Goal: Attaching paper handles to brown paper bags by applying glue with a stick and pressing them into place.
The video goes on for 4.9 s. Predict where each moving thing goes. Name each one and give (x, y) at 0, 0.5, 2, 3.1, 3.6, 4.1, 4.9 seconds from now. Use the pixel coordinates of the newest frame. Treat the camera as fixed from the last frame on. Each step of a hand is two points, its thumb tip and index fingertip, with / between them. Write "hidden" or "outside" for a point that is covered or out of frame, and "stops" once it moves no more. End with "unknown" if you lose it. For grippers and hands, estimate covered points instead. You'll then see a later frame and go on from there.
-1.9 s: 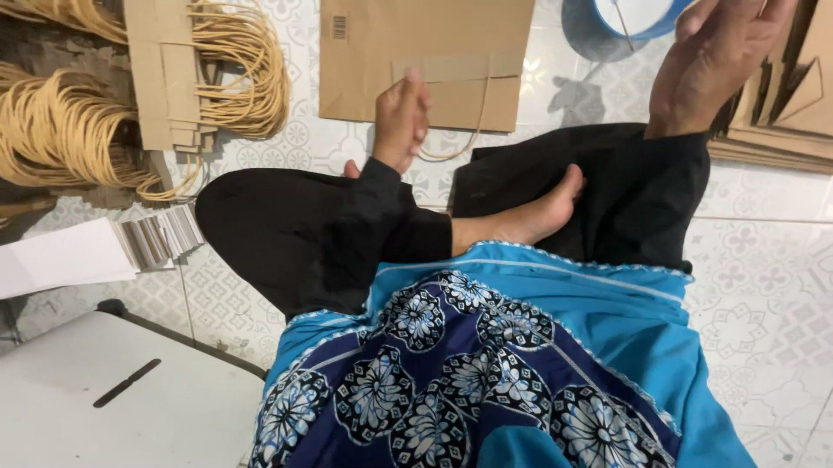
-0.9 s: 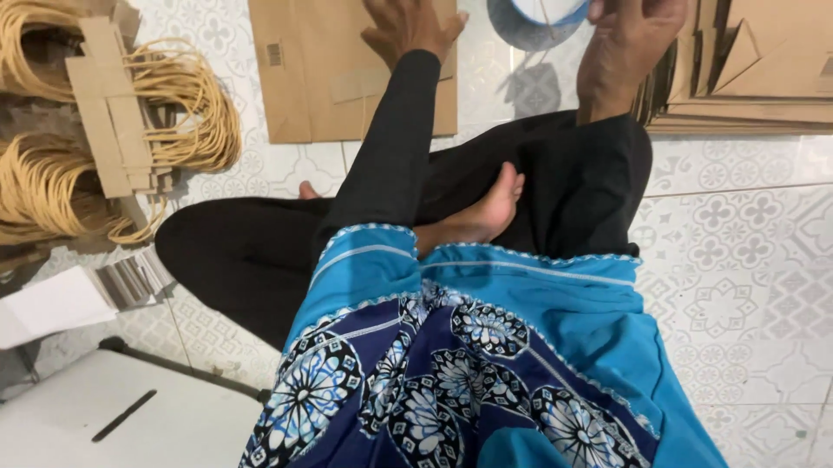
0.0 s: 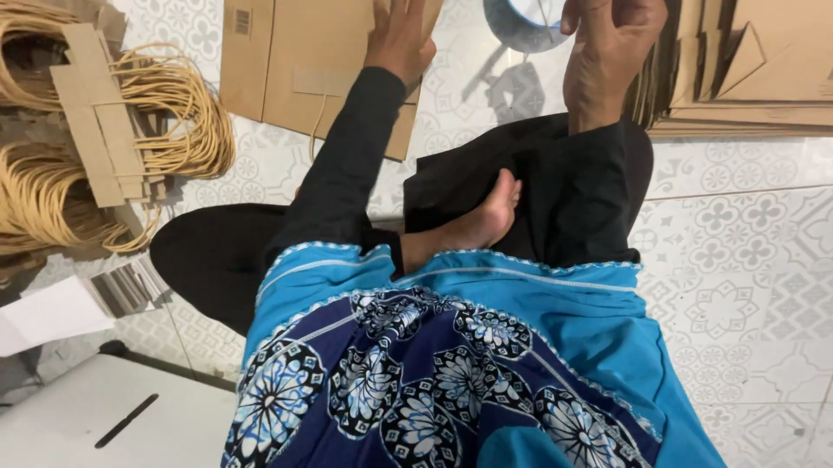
flat brown paper bag: (325, 58) (313, 74) (260, 101) (248, 111) stops
paper cord handle with strip: hidden hidden (406, 88) (386, 60) (365, 59) (363, 54) (351, 56)
left hand: (418, 41)/outside (408, 57)/(411, 51) (367, 50)/(352, 47) (375, 131)/(361, 99) (341, 121)/(322, 64) (353, 113)/(329, 72) (360, 110)/(326, 70)
right hand: outside (534, 12)/(531, 7) (451, 102)/(448, 97) (430, 103)/(424, 97) (376, 78)/(375, 74) (378, 87)/(376, 85) (366, 94)/(357, 88)

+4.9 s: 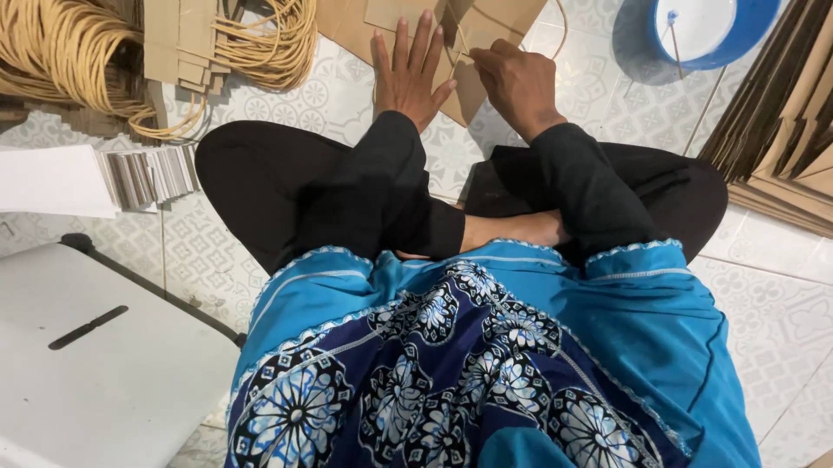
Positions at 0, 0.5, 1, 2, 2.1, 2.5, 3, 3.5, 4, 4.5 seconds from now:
paper cord handle with strip: (488, 20) (498, 19) (514, 11) outside outside outside outside (599, 30) (662, 68) hidden
left hand: (455, 78)/(437, 25) (457, 78)/(434, 26) (443, 67)/(423, 19) (497, 29)/outside (495, 21)/outside (483, 9)/outside (495, 31)/(473, 23) (457, 103)/(443, 65) (454, 92)/(446, 61) (465, 70)/(460, 57)
right hand: (484, 63)/(478, 54) (500, 58)/(495, 47) (519, 40)/(516, 31) (576, 45)/(576, 24) (573, 47)/(575, 27) (569, 52)/(575, 28) (578, 47)/(582, 25) (585, 42)/(586, 23) (580, 49)/(583, 35) (662, 36)/(666, 43)

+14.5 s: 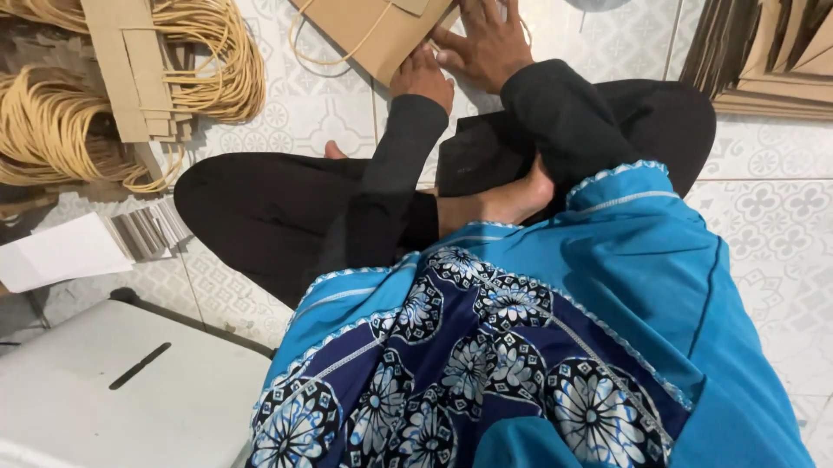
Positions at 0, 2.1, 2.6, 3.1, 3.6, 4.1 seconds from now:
flat brown paper bag: (375, 23) (375, 23) (375, 23) (375, 23) (396, 31) (450, 2)
paper cord handle with strip: (523, 32) hidden (469, 59) (489, 59) stops
paper cord handle with strip: (364, 16) (364, 16) (364, 16) (364, 16) (384, 17) (259, 89)
left hand: (448, 78)/(424, 47) (434, 77)/(434, 56) (437, 81)/(427, 45) (452, 85)/(431, 50) (327, 57)/(322, 52) (199, 147)/(197, 127)
right hand: (434, 54)/(433, 27) (438, 54)/(426, 25) (458, 6)/outside outside outside outside

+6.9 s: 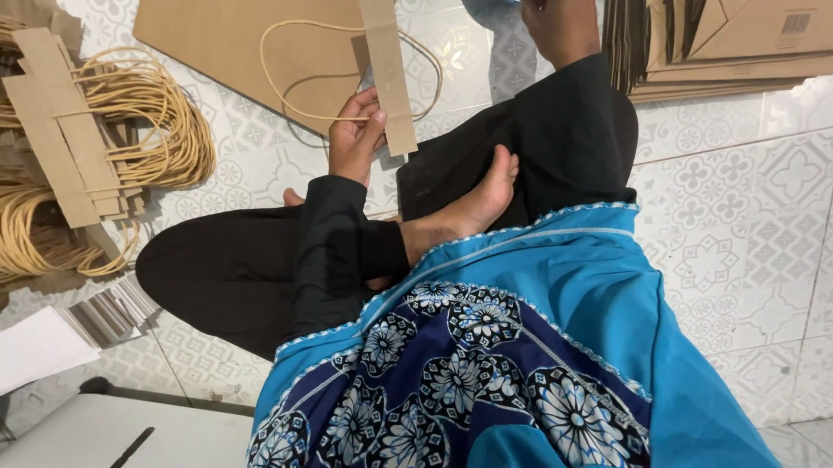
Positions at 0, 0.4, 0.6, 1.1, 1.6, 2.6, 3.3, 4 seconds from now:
thin glue stick: hidden hidden hidden hidden hidden (428, 13) (425, 10) (407, 63)

